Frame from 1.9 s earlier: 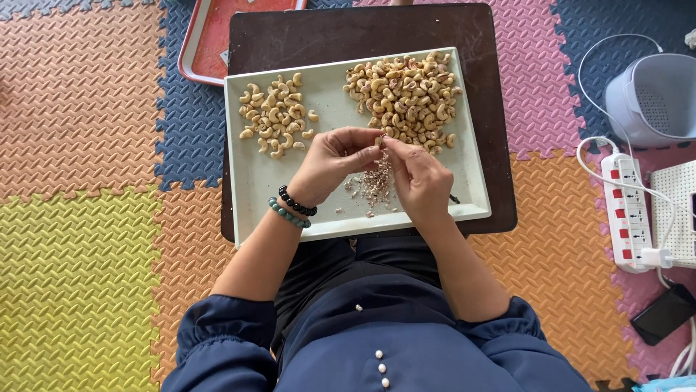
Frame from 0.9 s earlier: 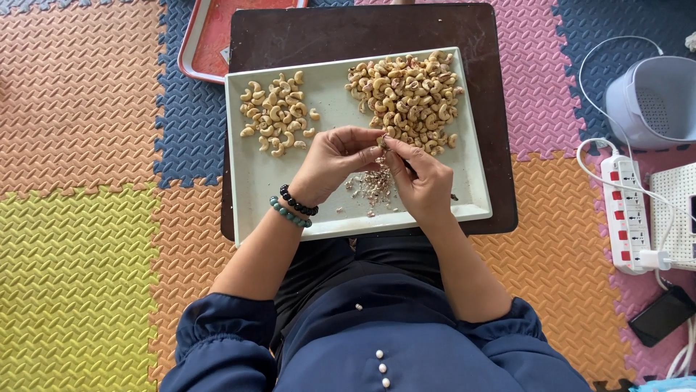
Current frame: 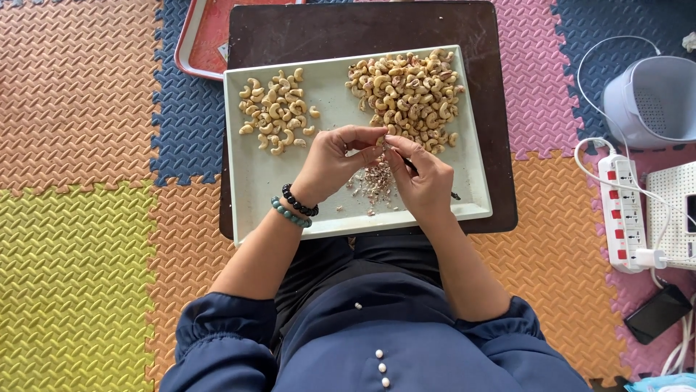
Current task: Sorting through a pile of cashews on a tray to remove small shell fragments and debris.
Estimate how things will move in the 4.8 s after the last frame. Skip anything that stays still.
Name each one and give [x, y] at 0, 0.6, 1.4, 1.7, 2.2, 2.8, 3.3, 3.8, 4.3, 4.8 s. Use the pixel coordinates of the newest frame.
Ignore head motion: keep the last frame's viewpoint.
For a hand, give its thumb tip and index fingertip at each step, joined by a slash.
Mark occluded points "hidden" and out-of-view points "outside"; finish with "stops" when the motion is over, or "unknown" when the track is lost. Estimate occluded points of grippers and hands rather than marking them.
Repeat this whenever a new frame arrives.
cashew nut: [381, 143] [385, 136] [383, 139] [355, 127] [309, 107] stops
cashew nut: hidden hidden hidden [369, 136] [376, 138] [383, 140] [381, 144] stops
left hand: [383, 151]/[382, 131] [373, 140]/[380, 125] [375, 143]/[377, 134] [307, 104]/[307, 92] [361, 135]/[367, 133] [385, 155]/[382, 135] [385, 156]/[383, 140] [384, 157]/[380, 142] stops
right hand: [388, 152]/[387, 141] [402, 147]/[396, 132] [390, 152]/[384, 136] [401, 146]/[395, 134] [406, 144]/[405, 127] [389, 155]/[391, 137] [387, 153]/[382, 144] [387, 156]/[385, 144] [389, 154]/[387, 143] [391, 151]/[385, 143]

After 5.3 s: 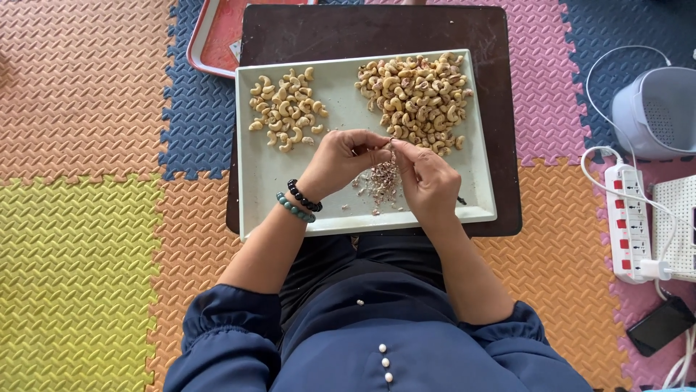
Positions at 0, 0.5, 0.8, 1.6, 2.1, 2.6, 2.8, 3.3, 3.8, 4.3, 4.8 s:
left hand: [390, 156]/[387, 148] [391, 157]/[388, 145] [391, 159]/[387, 148] [388, 159]/[382, 147] [387, 160]/[384, 150] [385, 155]/[382, 141] [386, 151]/[385, 139] [390, 154]/[388, 130] [391, 159]/[389, 135] stops

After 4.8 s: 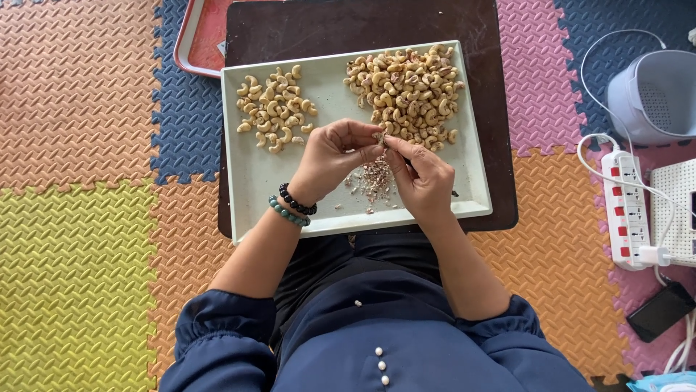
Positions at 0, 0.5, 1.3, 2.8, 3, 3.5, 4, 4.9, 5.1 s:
left hand: [381, 151]/[378, 130] [382, 148]/[379, 127] [386, 154]/[384, 132] [375, 142]/[380, 129] [378, 143]/[381, 128] [374, 138]/[378, 132] [381, 144]/[378, 128] [373, 139]/[374, 127] [378, 145]/[376, 128]
right hand: [387, 152]/[386, 143] [389, 152]/[387, 143] [392, 146]/[391, 140] [394, 146]/[391, 136] [390, 150]/[391, 138] [389, 144]/[382, 138] [394, 148]/[394, 130] stops

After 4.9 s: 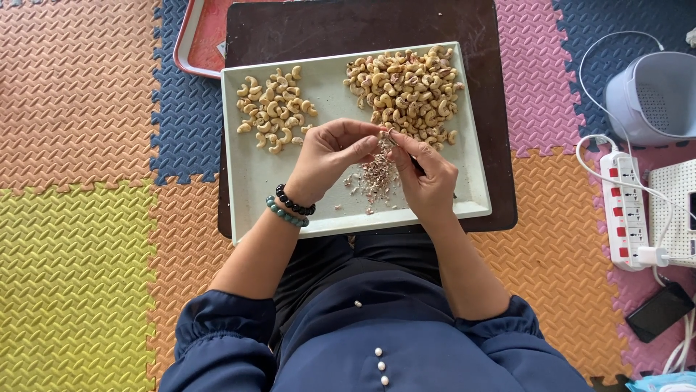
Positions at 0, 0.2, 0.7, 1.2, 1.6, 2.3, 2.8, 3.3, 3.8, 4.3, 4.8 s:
left hand: [372, 140]/[373, 129] [377, 146]/[375, 129] [381, 149]/[377, 129] [386, 154]/[379, 125] [383, 153]/[374, 120] [380, 150]/[371, 115] stops

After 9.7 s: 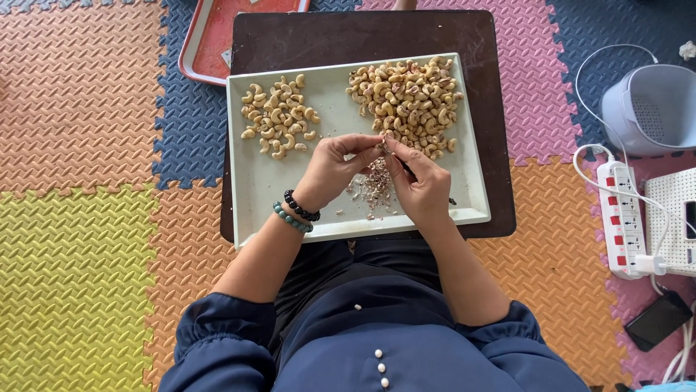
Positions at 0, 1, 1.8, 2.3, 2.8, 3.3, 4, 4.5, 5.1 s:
left hand: [380, 152]/[381, 140] [375, 154]/[374, 147] [373, 150]/[376, 146] [371, 148]/[379, 139] [371, 142]/[373, 135] [374, 146]/[377, 139] [375, 143]/[375, 132] [377, 153]/[377, 139] [380, 145]/[378, 140]
right hand: [388, 157]/[387, 142] [385, 159]/[380, 143] [384, 157]/[381, 143] [387, 156]/[381, 146] [386, 157]/[381, 144] [387, 156]/[379, 145] [385, 159]/[383, 143] [387, 159]/[385, 146] [401, 150]/[392, 136]

